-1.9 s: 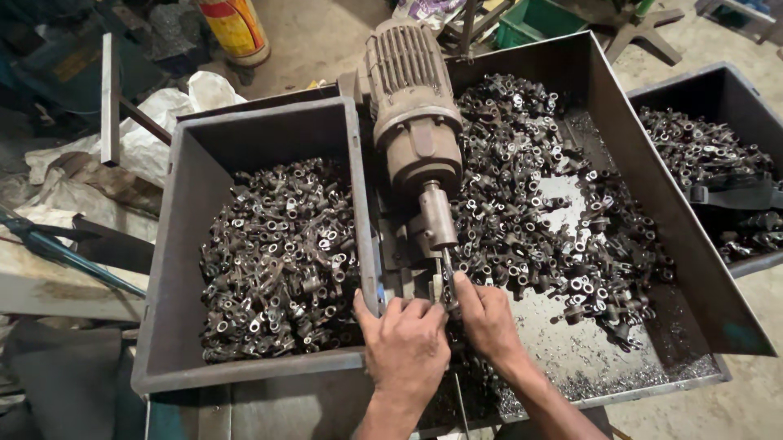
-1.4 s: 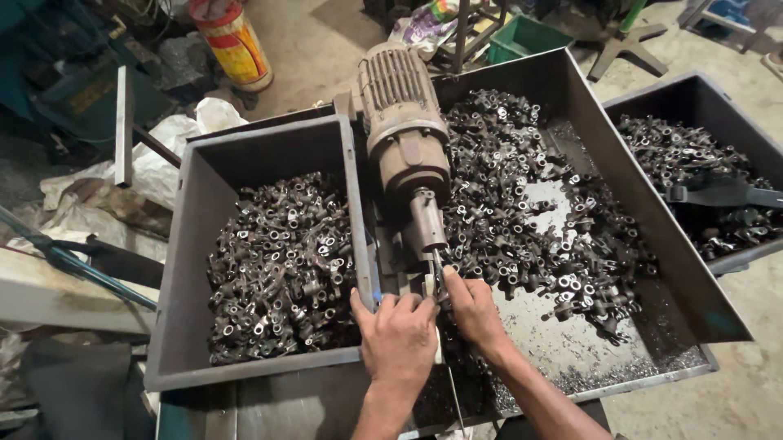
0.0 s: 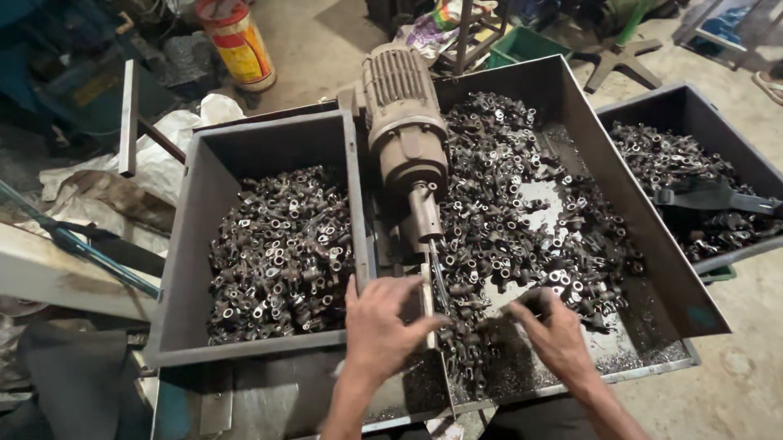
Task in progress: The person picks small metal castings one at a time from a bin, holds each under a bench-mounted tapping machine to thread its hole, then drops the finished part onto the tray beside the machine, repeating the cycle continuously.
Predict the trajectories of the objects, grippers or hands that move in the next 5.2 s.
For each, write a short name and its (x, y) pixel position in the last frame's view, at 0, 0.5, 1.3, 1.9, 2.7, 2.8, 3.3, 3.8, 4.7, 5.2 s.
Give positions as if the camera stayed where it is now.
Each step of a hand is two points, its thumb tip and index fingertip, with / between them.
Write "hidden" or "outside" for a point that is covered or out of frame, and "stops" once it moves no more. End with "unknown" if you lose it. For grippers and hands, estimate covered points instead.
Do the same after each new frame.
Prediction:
small dark metal casting: (519, 313) (451, 316) (446, 303) (445, 295) (439, 321) (424, 308) (364, 281) hidden hidden hidden
small dark metal casting: hidden hidden hidden hidden hidden hidden (616, 332) (488, 339) (450, 303) (450, 303)
left hand: (444, 323)/(417, 278) (442, 330)/(426, 291) (436, 316)/(423, 287) (434, 306)/(427, 286) (428, 331)/(421, 315) (415, 319)/(409, 307) (371, 284)/(369, 273) (449, 337)/(433, 302) (439, 318)/(432, 312) (438, 307)/(432, 301)
right hand: (515, 308)/(518, 301) (472, 314)/(467, 304) (463, 299)/(460, 298) (459, 275)/(457, 285) (464, 312)/(461, 320) (497, 325)/(494, 324) (606, 331)/(623, 314) (510, 334)/(506, 329) (466, 294)/(462, 303) (447, 272)/(452, 287)

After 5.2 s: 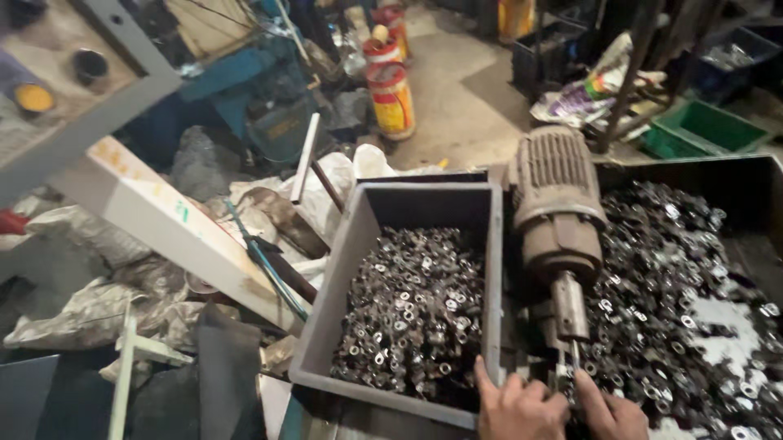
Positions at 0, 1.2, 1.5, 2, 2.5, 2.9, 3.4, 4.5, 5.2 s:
small dark metal casting: (577, 409) (559, 391) (557, 386) (559, 418) (460, 344) hidden hidden hidden hidden
small dark metal casting: hidden hidden hidden hidden hidden (733, 414) (584, 435) (578, 400) (473, 351)
left hand: (564, 411)/(558, 402) (563, 407)/(548, 392) (552, 402)/(540, 396) (544, 421)/(533, 411) (452, 350)/(465, 341) (552, 412)/(535, 375) outside/(553, 397) (558, 407)/(557, 383) (477, 366)/(485, 357)
right hand: (578, 371)/(579, 389) (547, 341)/(547, 345) (554, 345)/(541, 355) (573, 383)/(545, 412) outside/(708, 424) (709, 435)/(720, 427) (613, 437)/(602, 418) (599, 389)/(572, 413) outside

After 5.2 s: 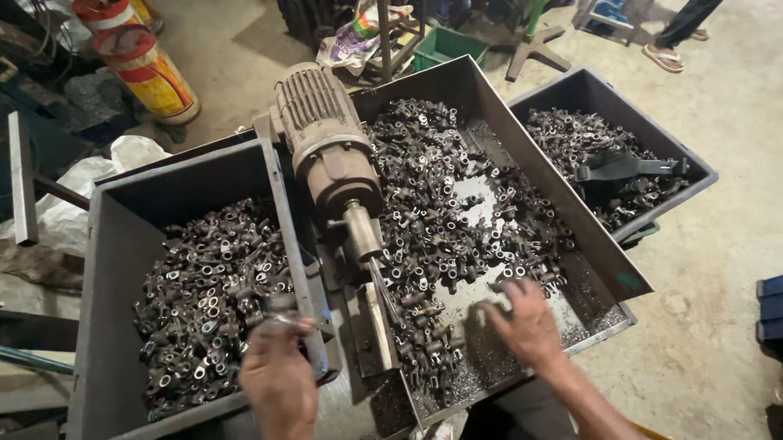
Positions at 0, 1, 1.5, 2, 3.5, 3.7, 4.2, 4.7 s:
small dark metal casting: hidden (399, 327) (387, 330) (382, 322) (347, 311) (242, 302) hidden hidden
small dark metal casting: hidden hidden hidden hidden hidden hidden (516, 319) (401, 332)
left hand: (290, 326)/(297, 313) (400, 348)/(375, 322) (393, 340)/(370, 302) (388, 322)/(366, 292) (339, 333)/(337, 320) (240, 329)/(262, 313) (350, 322)/(338, 295) (402, 351)/(369, 297)
right hand: (479, 306)/(490, 289) (413, 313)/(410, 304) (400, 316)/(405, 309) (394, 319)/(403, 318) (472, 314)/(471, 313) (529, 292)/(533, 266) (527, 329)/(530, 314) (422, 321)/(414, 314)

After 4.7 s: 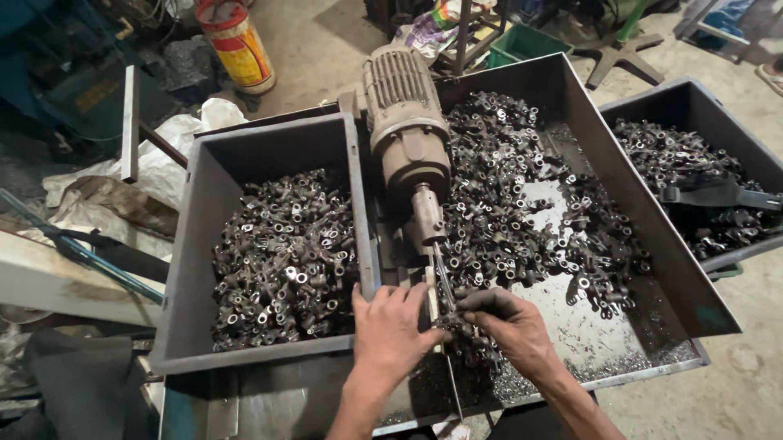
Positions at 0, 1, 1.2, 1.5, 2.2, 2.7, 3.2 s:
small dark metal casting: (450, 323) (447, 309) (447, 306) (449, 302) (402, 294) hidden hidden
small dark metal casting: hidden hidden hidden hidden hidden (581, 279) (448, 316)
left hand: (449, 341)/(425, 283) (437, 317)/(423, 298) (436, 314)/(428, 293) (438, 319)/(433, 294) (392, 305)/(396, 298) (405, 296)/(398, 284) (444, 325)/(430, 313)
right hand: (472, 317)/(465, 308) (469, 306)/(468, 300) (467, 303)/(466, 297) (463, 300)/(462, 293) (516, 320)/(527, 294) (574, 295)/(576, 276) (470, 315)/(460, 297)

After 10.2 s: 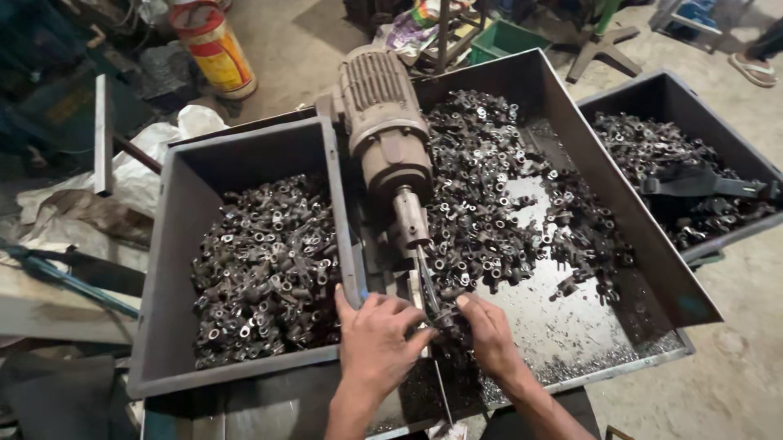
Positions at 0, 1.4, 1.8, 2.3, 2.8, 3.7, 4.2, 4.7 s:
small dark metal casting: (443, 318) (434, 297) (437, 318) (335, 281) hidden hidden hidden hidden
small dark metal casting: (566, 287) (566, 287) (566, 287) (580, 282) (465, 335) (435, 305) (436, 298) (443, 327)
left hand: (433, 335)/(420, 319) (422, 308)/(419, 299) (426, 326)/(420, 318) (341, 285)/(343, 272) (447, 345)/(414, 279) (433, 319)/(412, 300) (431, 312)/(423, 296) (432, 336)/(424, 326)
right hand: (465, 302)/(446, 307) (442, 271)/(420, 292) (449, 294)/(436, 331) (555, 290)/(591, 295) (492, 326)/(487, 315) (453, 294)/(449, 308) (454, 278)/(443, 304) (462, 301)/(448, 334)

